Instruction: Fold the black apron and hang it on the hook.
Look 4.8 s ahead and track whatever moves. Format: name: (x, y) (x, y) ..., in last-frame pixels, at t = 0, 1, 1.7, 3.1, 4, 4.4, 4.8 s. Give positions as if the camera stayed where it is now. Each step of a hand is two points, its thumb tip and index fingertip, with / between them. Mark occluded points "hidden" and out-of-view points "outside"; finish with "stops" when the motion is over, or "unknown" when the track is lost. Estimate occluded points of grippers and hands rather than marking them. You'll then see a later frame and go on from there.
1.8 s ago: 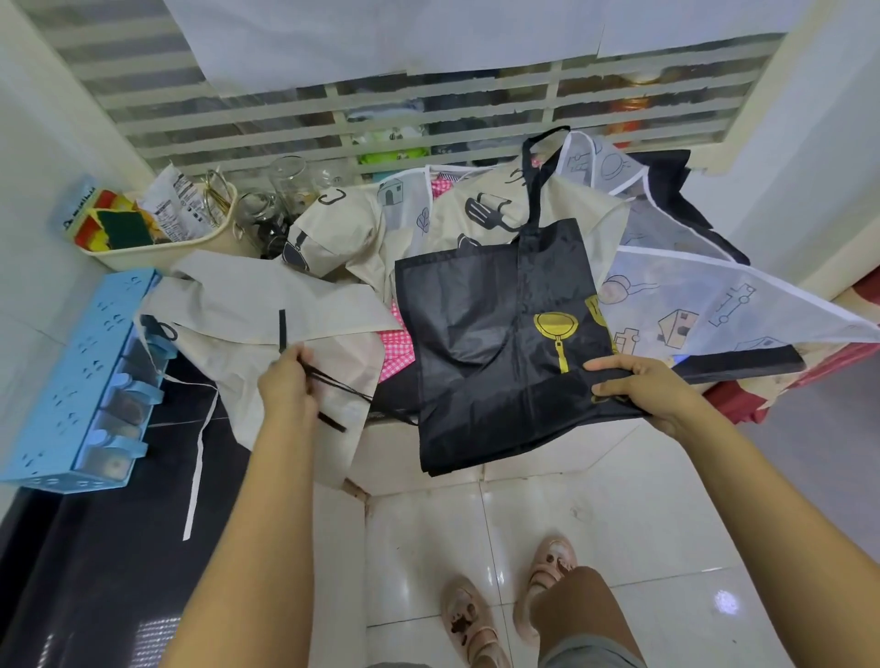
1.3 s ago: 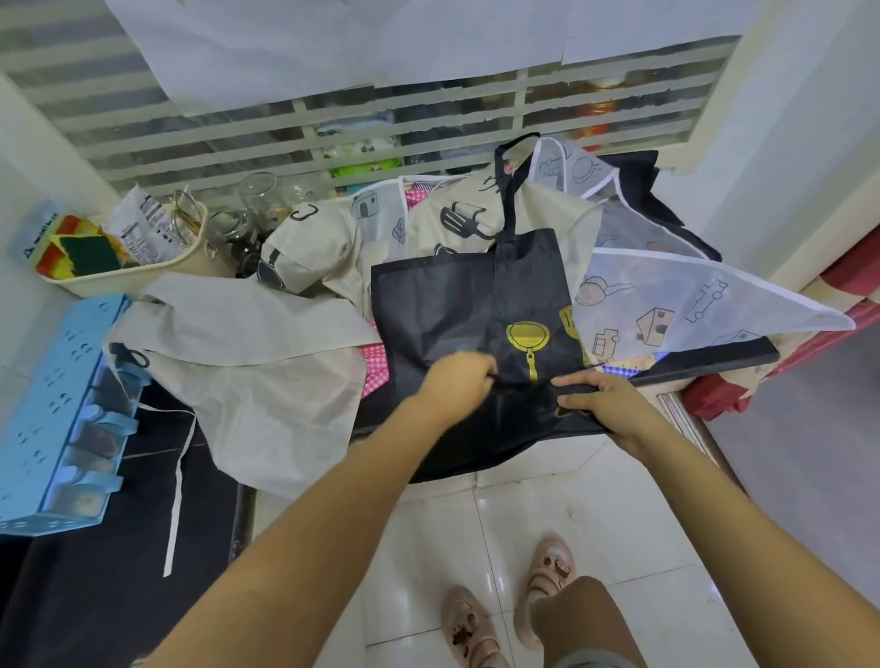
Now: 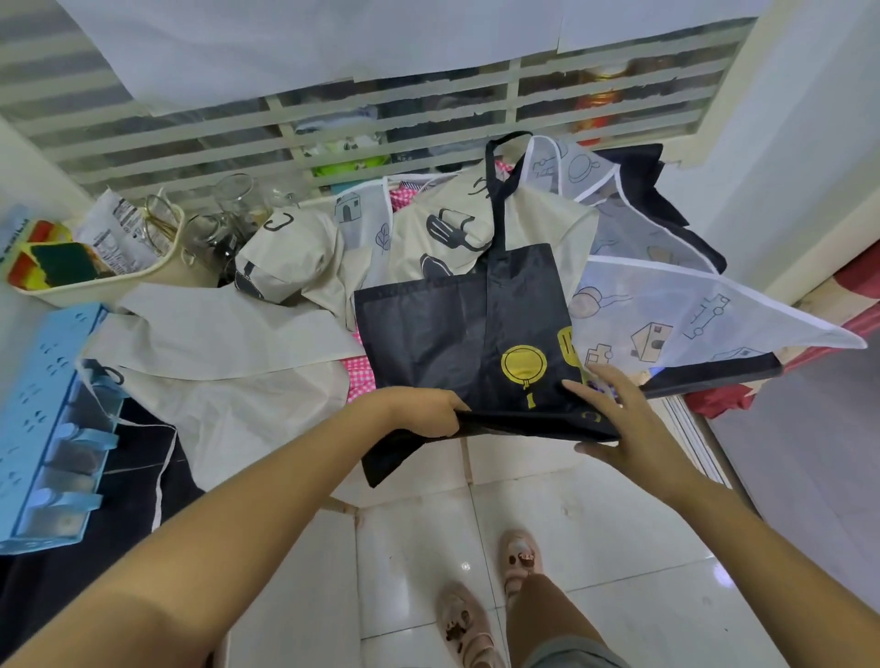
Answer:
black apron with yellow print: (474, 355) (498, 351) (490, 347) (487, 357) (491, 359) (499, 364) (523, 350)
left hand: (447, 423)/(471, 430) (468, 327)/(448, 334) (392, 344)/(383, 334) (446, 471)/(456, 385) (465, 377)/(452, 340) (483, 348)/(468, 320) (526, 338)/(498, 312)
right hand: (577, 450)/(563, 387) (560, 344)/(557, 345) (569, 321)/(574, 336) (570, 318)/(573, 335) (573, 312)/(573, 317) (554, 331)/(569, 333) (575, 307)/(570, 307)

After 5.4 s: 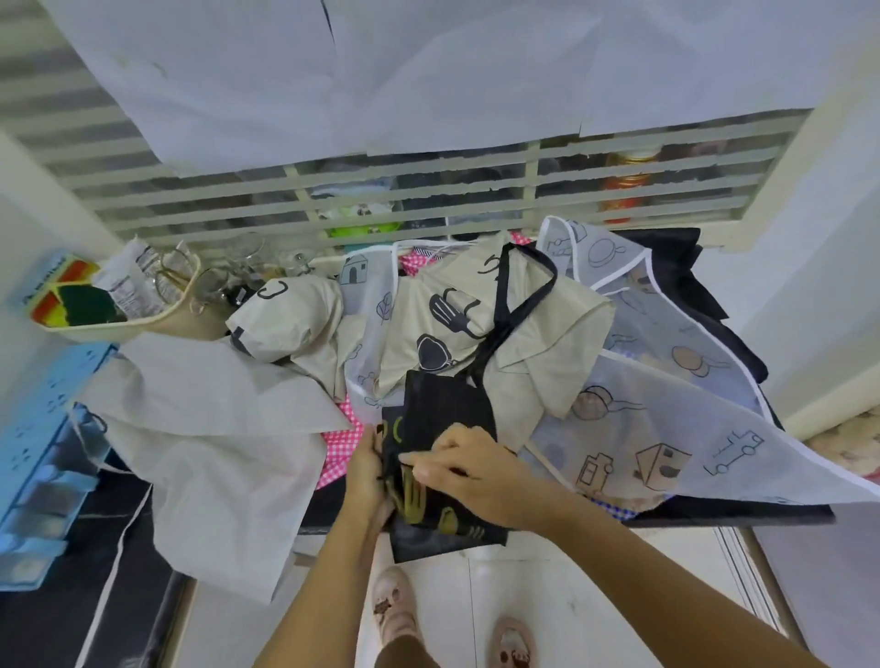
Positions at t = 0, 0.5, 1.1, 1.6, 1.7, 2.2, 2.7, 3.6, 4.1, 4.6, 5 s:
black apron with yellow print: (443, 461) (426, 485) (436, 494) (426, 514) (416, 519) (453, 371) (495, 457) (460, 451) (459, 449) (490, 440) (482, 337)
left hand: (377, 422)/(417, 420) (386, 490)/(388, 488) (384, 458)/(397, 466) (392, 467)/(405, 471) (394, 456)/(408, 460) (443, 360)/(442, 341) (471, 510)/(479, 481) (424, 457)/(422, 464) (461, 456)/(429, 410) (491, 445)/(481, 443) (479, 334)/(476, 322)
right hand: (416, 465)/(400, 454) (447, 566)/(424, 496) (461, 483)/(476, 443) (436, 507)/(444, 474) (432, 515)/(429, 477) (490, 364)/(475, 297) (522, 536)/(503, 448) (495, 443)/(498, 432) (474, 443)/(500, 373) (466, 396)/(497, 386) (531, 291)/(520, 265)

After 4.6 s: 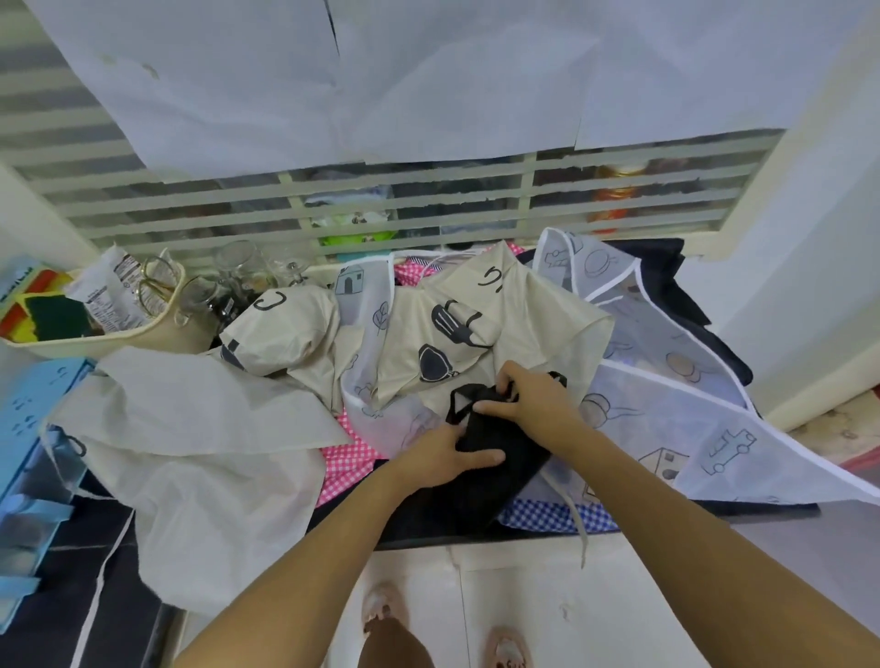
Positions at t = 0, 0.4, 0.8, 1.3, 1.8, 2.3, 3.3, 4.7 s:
black apron with yellow print: (498, 448) (496, 345) (544, 341) (589, 344) (588, 336) (581, 385) (476, 355) (610, 366)
left hand: (500, 452)/(487, 451) (493, 342)/(488, 330) (535, 324)/(543, 330) (589, 349)/(586, 304) (608, 341)/(599, 335) (590, 373)/(577, 370) (435, 381)/(459, 341) (642, 380)/(650, 350)
right hand: (472, 404)/(502, 393) (545, 299)/(534, 273) (531, 394)/(528, 280) (563, 365)/(581, 334) (595, 341)/(602, 322) (620, 339)/(597, 354) (687, 388)/(666, 338) (576, 383)/(603, 392)

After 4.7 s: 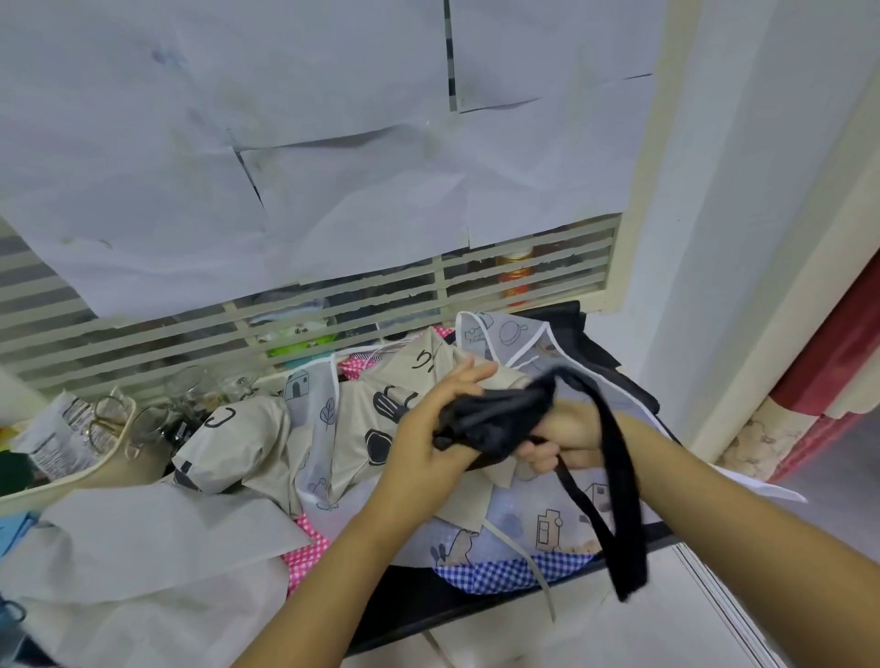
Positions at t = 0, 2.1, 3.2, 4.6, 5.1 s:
black apron with yellow print: (495, 420) (379, 373) (526, 446) (254, 237) (145, 228)
left hand: (511, 427)/(507, 403) (367, 367)/(375, 358) (529, 391)/(534, 419) (277, 220)/(283, 210) (124, 184)/(218, 211)
right hand: (482, 439)/(502, 443) (521, 377)/(494, 340) (528, 331)/(506, 346) (286, 131)/(273, 122) (157, 165)/(135, 160)

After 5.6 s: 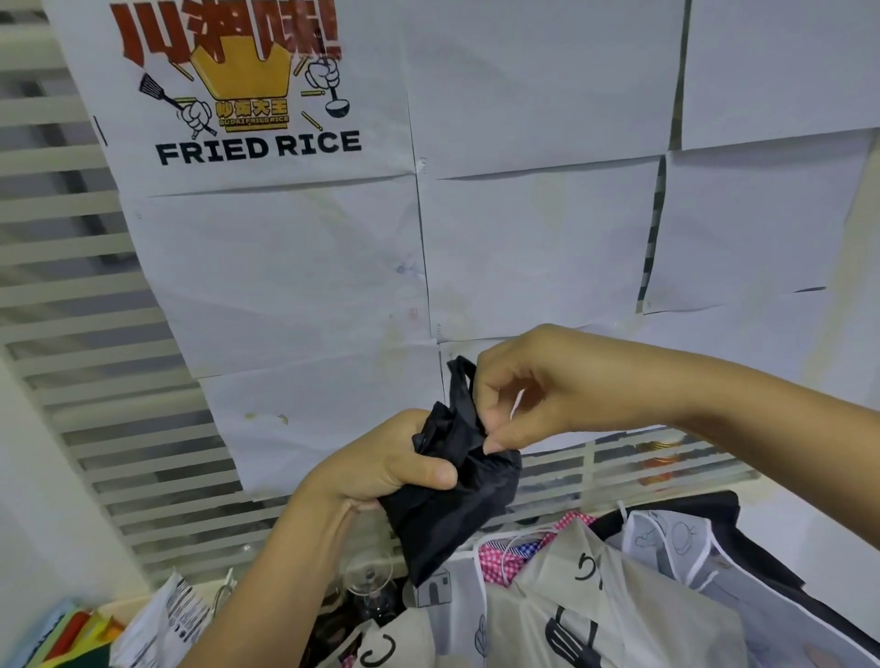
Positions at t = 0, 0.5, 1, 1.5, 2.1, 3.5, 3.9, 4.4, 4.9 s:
black apron with yellow print: (451, 489) (436, 490) (441, 484) (455, 479) (438, 414) (225, 108) outside outside outside
left hand: (467, 490)/(489, 461) (465, 483)/(485, 438) (469, 483)/(488, 445) (479, 459)/(489, 439) (428, 365)/(415, 416) (243, 73)/(240, 88) outside outside outside
right hand: (484, 452)/(492, 436) (470, 443)/(460, 435) (483, 420)/(484, 412) (467, 354)/(465, 362) (453, 292)/(446, 290) outside outside outside outside

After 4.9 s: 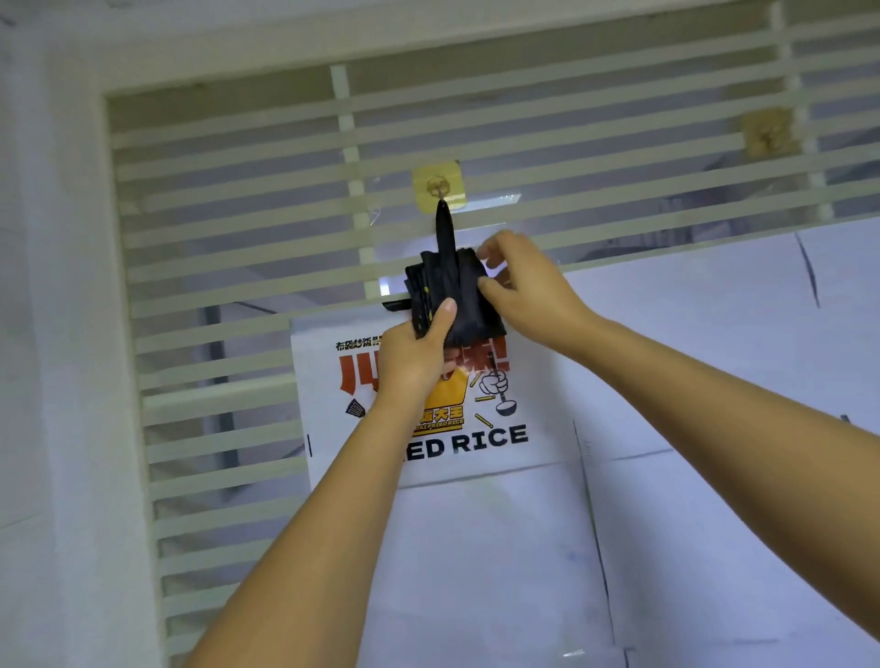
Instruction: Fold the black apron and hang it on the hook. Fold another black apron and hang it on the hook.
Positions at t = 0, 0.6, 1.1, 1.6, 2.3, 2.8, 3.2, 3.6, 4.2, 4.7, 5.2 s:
left hand: (449, 299)/(455, 324) (472, 480)/(437, 482) outside outside outside outside outside outside outside unknown
right hand: (482, 274)/(477, 256) (563, 425)/(568, 406) outside outside outside outside outside outside outside outside unknown

